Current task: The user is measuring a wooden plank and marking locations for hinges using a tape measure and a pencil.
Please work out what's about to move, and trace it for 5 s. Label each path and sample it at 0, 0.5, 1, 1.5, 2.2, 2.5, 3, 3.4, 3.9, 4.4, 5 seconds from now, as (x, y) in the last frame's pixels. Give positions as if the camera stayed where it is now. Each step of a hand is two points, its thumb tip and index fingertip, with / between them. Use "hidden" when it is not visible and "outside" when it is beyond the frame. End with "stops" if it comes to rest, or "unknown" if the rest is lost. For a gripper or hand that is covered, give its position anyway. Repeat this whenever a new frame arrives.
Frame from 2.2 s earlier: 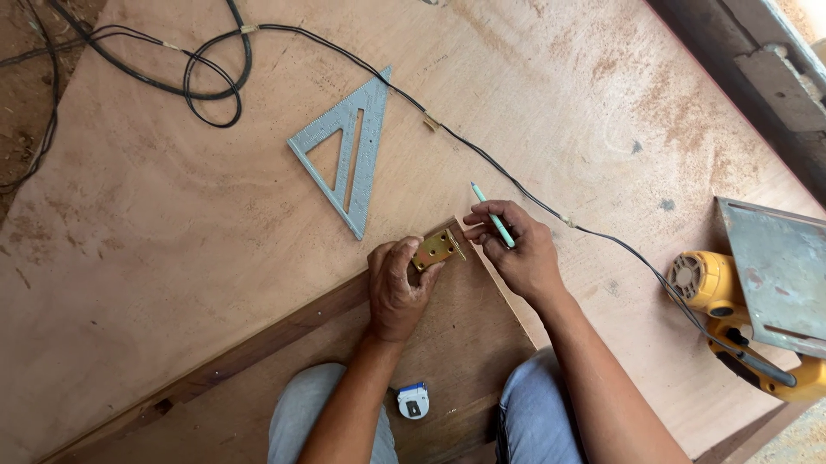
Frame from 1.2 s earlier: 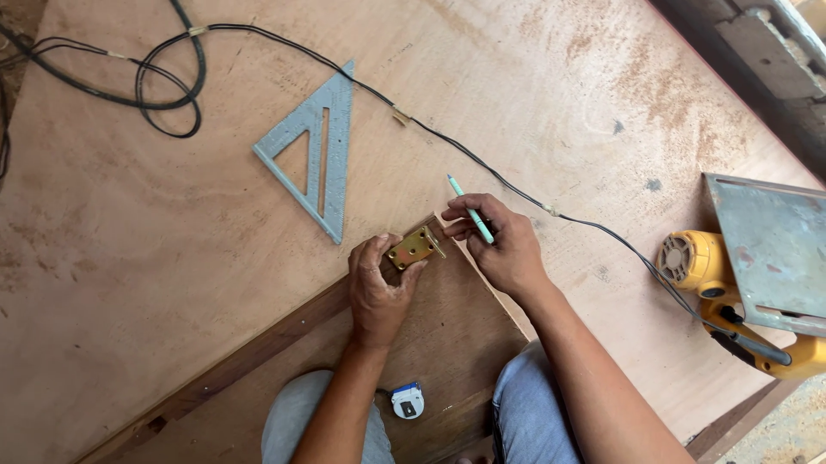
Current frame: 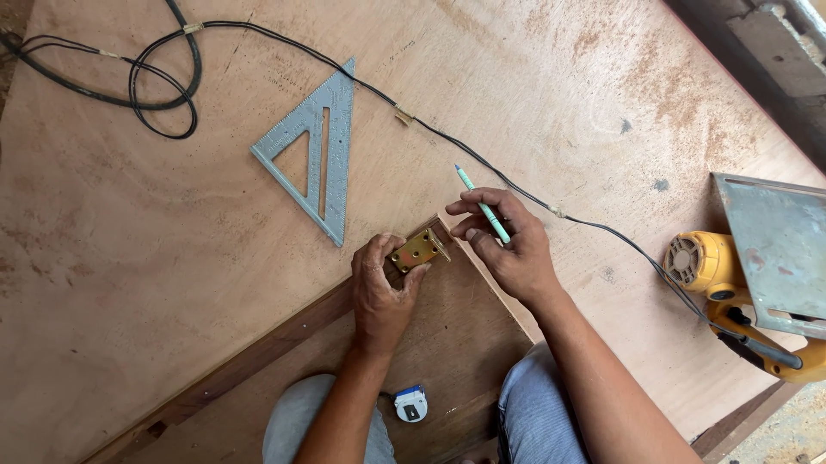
mint green pen: (483, 205) (485, 203) (484, 205) (594, 265) (454, 298) (449, 280) (446, 268) (455, 261) (455, 276) stops
brass L-shaped bracket: (418, 251) (423, 251) (423, 249) (426, 250) (428, 252) (438, 249) (444, 246) stops
left hand: (426, 264)/(384, 232) (426, 270)/(408, 233) (427, 270)/(408, 233) (431, 268)/(409, 234) (432, 271)/(411, 237) (438, 272)/(418, 239) (442, 272)/(423, 237) stops
right hand: (475, 230)/(466, 196) (481, 232)/(470, 196) (478, 228)/(470, 197) (575, 265)/(567, 248) (451, 297)/(451, 289) (440, 283)/(443, 274) (436, 269)/(441, 260) (444, 266)/(448, 255) (445, 275)/(443, 267) stops

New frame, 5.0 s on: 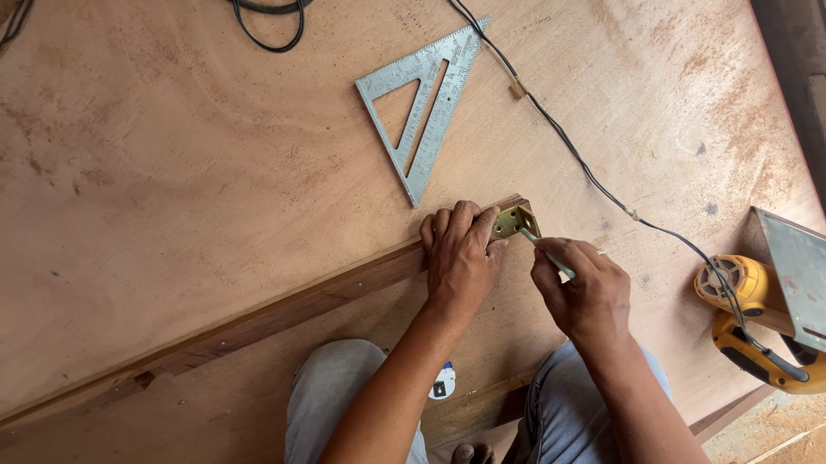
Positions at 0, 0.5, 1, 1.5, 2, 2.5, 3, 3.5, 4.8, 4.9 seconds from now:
mint green pen: (546, 251) (522, 251) (517, 251) (511, 258) (511, 256) (544, 264) (644, 234) outside outside outside
brass L-shaped bracket: (512, 222) (512, 220) (509, 217) (513, 215) (512, 213) (510, 213) (465, 239) outside (544, 430) (543, 421)
left hand: (503, 247)/(493, 210) (502, 244)/(491, 207) (501, 243)/(490, 205) (495, 253)/(494, 202) (494, 251)/(495, 199) (496, 237)/(491, 196) (464, 251)/(448, 220) outside/(254, 448) (521, 413)/(516, 391) (521, 407)/(516, 385)
right hand: (533, 254)/(535, 245) (516, 255)/(518, 245) (513, 253)/(514, 241) (501, 265)/(502, 248) (498, 266)/(498, 248) (531, 257)/(526, 252) (635, 235)/(639, 226) outside outside outside/(586, 460)

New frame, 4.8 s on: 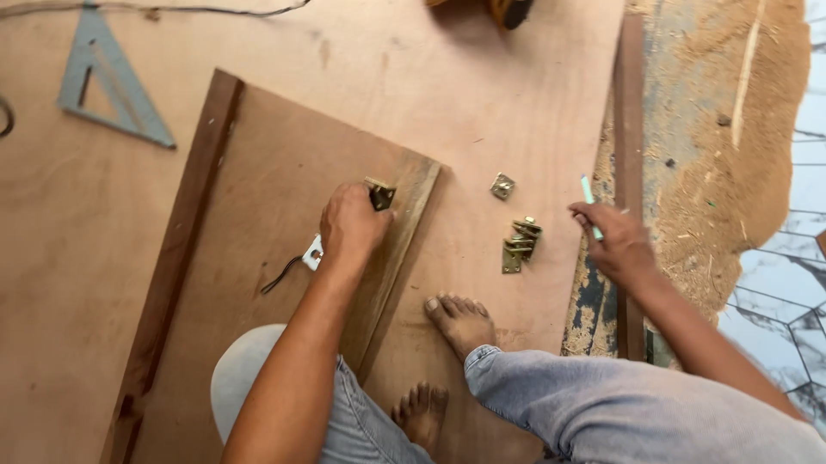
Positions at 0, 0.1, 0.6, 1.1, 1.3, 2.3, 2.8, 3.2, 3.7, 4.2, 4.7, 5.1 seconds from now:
mint green pen: (591, 208) (580, 218) (539, 237) (522, 224) (520, 226) (544, 225) (526, 222) (525, 207) (510, 222) (506, 215) (494, 212) (480, 201)
brass L-shaped bracket: (379, 195) (380, 193) (371, 183) stops
brass L-shaped bracket: (514, 255) (514, 255) (514, 255) (515, 254) (516, 256) (507, 243) (494, 245) (486, 242) (483, 246) (471, 236) (453, 253) (451, 239)
small square brass plate: hidden hidden hidden hidden hidden hidden (503, 241) (495, 238) (490, 242) (473, 232) (381, 193) (315, 197)
left hand: (393, 213)/(372, 202) (395, 211)/(376, 202) (383, 202)/(364, 192) (380, 197)/(364, 189) (378, 196)/(362, 185) (515, 266)/(512, 222) (514, 264)/(505, 226) (506, 263)/(496, 225) (502, 265)/(489, 231) (486, 252)/(470, 229) (399, 202)/(387, 172) (319, 205)/(308, 177)
right hand: (575, 221)/(570, 212) (562, 232)/(560, 222) (533, 251)/(531, 238) (525, 254)/(517, 234) (526, 254)/(516, 238) (517, 251)/(521, 230) (521, 234)/(505, 220) (513, 241)/(503, 220) (510, 239)/(498, 229) (499, 246)/(495, 231) (471, 252)/(479, 217) (462, 227)/(458, 213)

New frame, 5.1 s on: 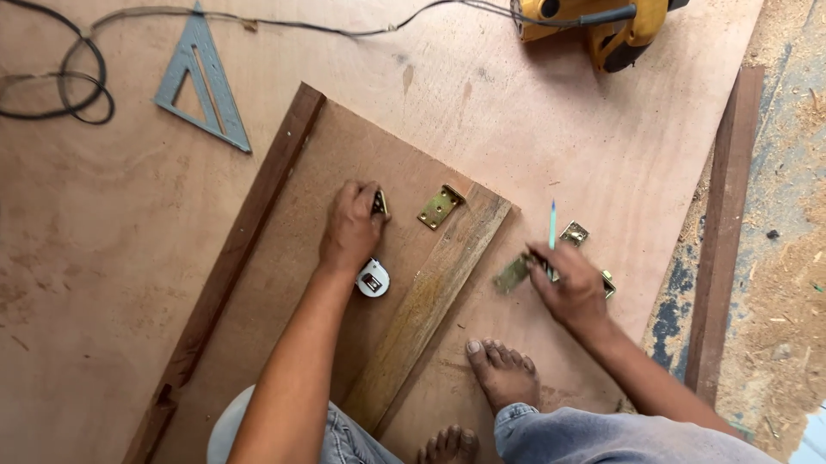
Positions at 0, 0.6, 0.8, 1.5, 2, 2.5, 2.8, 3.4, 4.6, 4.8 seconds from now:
mint green pen: (552, 236) (503, 179) (499, 184) (503, 184) (503, 186) (509, 183) (548, 170) (526, 185) (522, 233) (532, 227)
brass L-shaped bracket: (514, 272) (464, 213) (462, 217) (465, 217) (466, 220) (468, 218) (467, 220) (476, 215) (465, 199) (465, 199)
left hand: (382, 212)/(376, 183) (460, 246)/(439, 219) (457, 244)/(440, 220) (459, 244)/(438, 224) (461, 245)/(440, 225) (462, 244)/(442, 225) (462, 243)/(442, 224) (469, 237)/(449, 216) (446, 237)/(438, 211) (439, 263)/(434, 236)
right hand: (528, 261)/(526, 245) (489, 214)/(483, 191) (494, 211)/(484, 196) (494, 213)/(486, 196) (494, 214)/(487, 199) (499, 213)/(492, 198) (518, 207)/(526, 171) (511, 205)/(513, 183) (528, 251)/(512, 232) (528, 236)/(513, 218)

